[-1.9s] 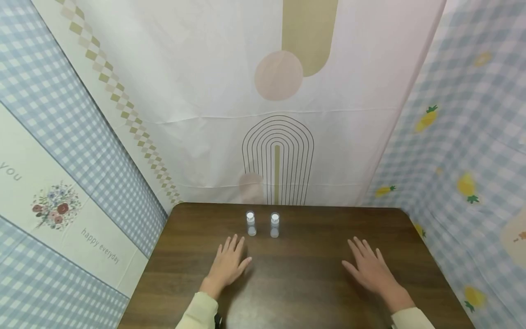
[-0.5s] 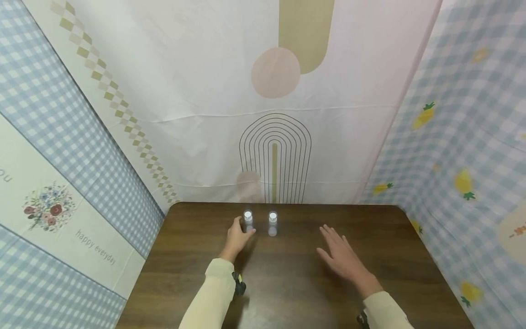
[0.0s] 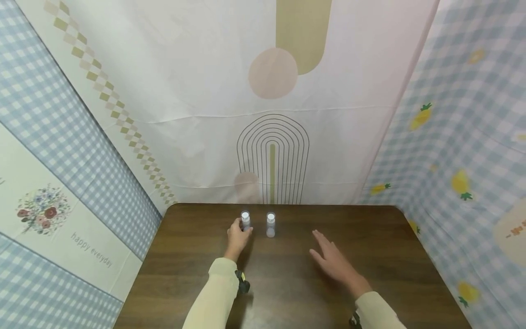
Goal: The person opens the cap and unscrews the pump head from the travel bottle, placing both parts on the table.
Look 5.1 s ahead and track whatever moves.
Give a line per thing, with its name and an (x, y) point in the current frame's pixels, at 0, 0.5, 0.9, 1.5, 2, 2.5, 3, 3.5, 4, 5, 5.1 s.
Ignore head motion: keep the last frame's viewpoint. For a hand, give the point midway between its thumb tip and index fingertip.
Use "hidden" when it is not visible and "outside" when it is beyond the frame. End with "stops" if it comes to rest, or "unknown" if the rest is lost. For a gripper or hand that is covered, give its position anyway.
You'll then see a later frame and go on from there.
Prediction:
small clear travel bottle: (247, 226) (246, 226) (246, 227) (254, 231) (267, 235) (275, 239) (281, 242) (283, 243) (284, 245) (275, 245) (275, 245)
white pump head: (246, 218) (246, 218) (250, 219) (264, 225) (281, 230) (289, 235) (295, 240) (297, 242) (298, 244) (289, 244) (289, 243)
clear plastic cap: (245, 217) (246, 216) (251, 217) (267, 224) (285, 230) (292, 234) (298, 240) (301, 242) (302, 244) (304, 242) (314, 241)
left hand: (251, 223) (251, 225) (252, 224) (261, 227) (275, 232) (282, 237) (285, 241) (288, 244) (289, 246) (283, 248) unknown
right hand: (313, 239) (307, 237) (307, 231) (305, 228) (299, 228) (295, 234) (295, 239) (299, 242) (300, 244) (307, 243) (312, 240)

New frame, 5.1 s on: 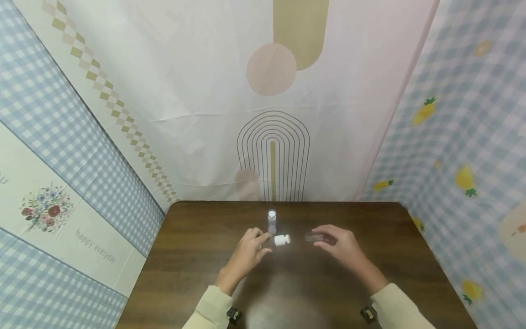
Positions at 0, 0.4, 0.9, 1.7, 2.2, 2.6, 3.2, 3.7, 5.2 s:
small clear travel bottle: (275, 242) (273, 240) (273, 240) (275, 243) (276, 244) (276, 246) (277, 242) (280, 240) (288, 242)
white pump head: (290, 240) (288, 237) (288, 236) (287, 237) (288, 237) (288, 238) (290, 237) (295, 236) (303, 242)
clear plastic cap: (314, 238) (314, 236) (319, 239) (318, 249) (317, 251) (316, 252) (315, 253) (315, 253) hidden
right hand: (313, 237) (315, 237) (319, 239) (316, 248) (315, 250) (315, 250) (317, 240) (312, 229) (303, 242)

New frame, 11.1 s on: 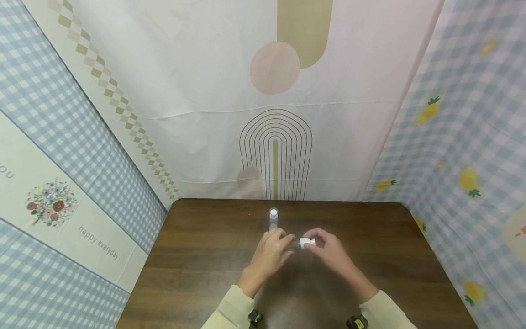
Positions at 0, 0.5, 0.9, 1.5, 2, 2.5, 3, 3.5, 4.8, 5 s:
small clear travel bottle: (293, 243) (293, 243) (293, 244) (292, 243) (288, 243) (287, 244) stops
white pump head: (307, 242) (306, 241) (307, 242) (314, 236) (328, 235) (343, 239) (348, 248) (347, 254) (353, 254) (353, 254)
left hand: (296, 244) (295, 244) (296, 245) (294, 244) (290, 244) (288, 245) stops
right hand: (306, 241) (305, 239) (305, 241) (313, 237) (328, 232) (346, 237) (350, 247) (348, 253) (350, 245) (349, 241)

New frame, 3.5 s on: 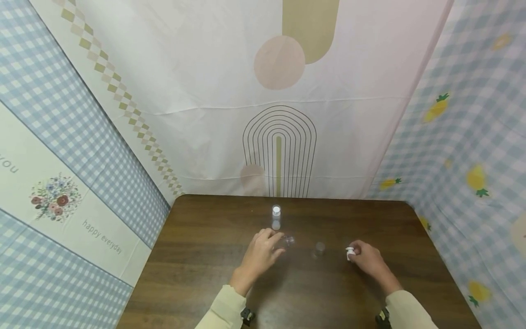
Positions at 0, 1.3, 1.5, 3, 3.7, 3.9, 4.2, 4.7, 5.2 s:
white pump head: (351, 253) (363, 249) stops
left hand: (286, 242) (286, 241) (288, 241) (287, 243) (287, 244) (286, 243) (274, 232) (274, 218) (278, 217)
right hand: (351, 251) (354, 244) (352, 240) (342, 228) (341, 229) (340, 228) (336, 223) (319, 216) (309, 213)

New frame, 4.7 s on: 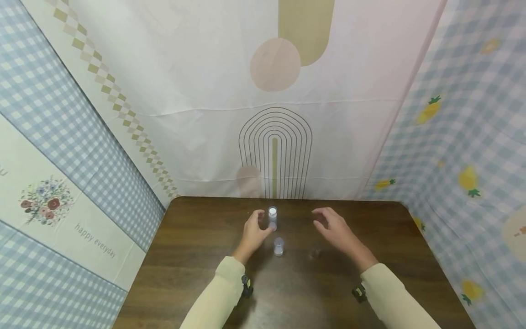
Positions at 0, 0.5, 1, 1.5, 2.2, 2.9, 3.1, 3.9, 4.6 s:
small clear travel bottle: (273, 224) (273, 224) (273, 222) (271, 220) (268, 228) (278, 232) (281, 234) (285, 239) (270, 237)
white pump head: (272, 213) (273, 214) (273, 213) (274, 210) (283, 221) (294, 230) (296, 232) (300, 238) (285, 234)
clear plastic cap: (272, 211) (273, 212) (273, 211) (275, 209) (286, 219) (297, 230) (300, 232) (304, 238) (318, 235)
left hand: (271, 220) (274, 219) (276, 222) (276, 217) (279, 224) (285, 231) (286, 232) (290, 239) (277, 237)
right hand: (316, 217) (306, 215) (302, 212) (298, 212) (292, 218) (294, 230) (296, 232) (301, 238) (317, 236)

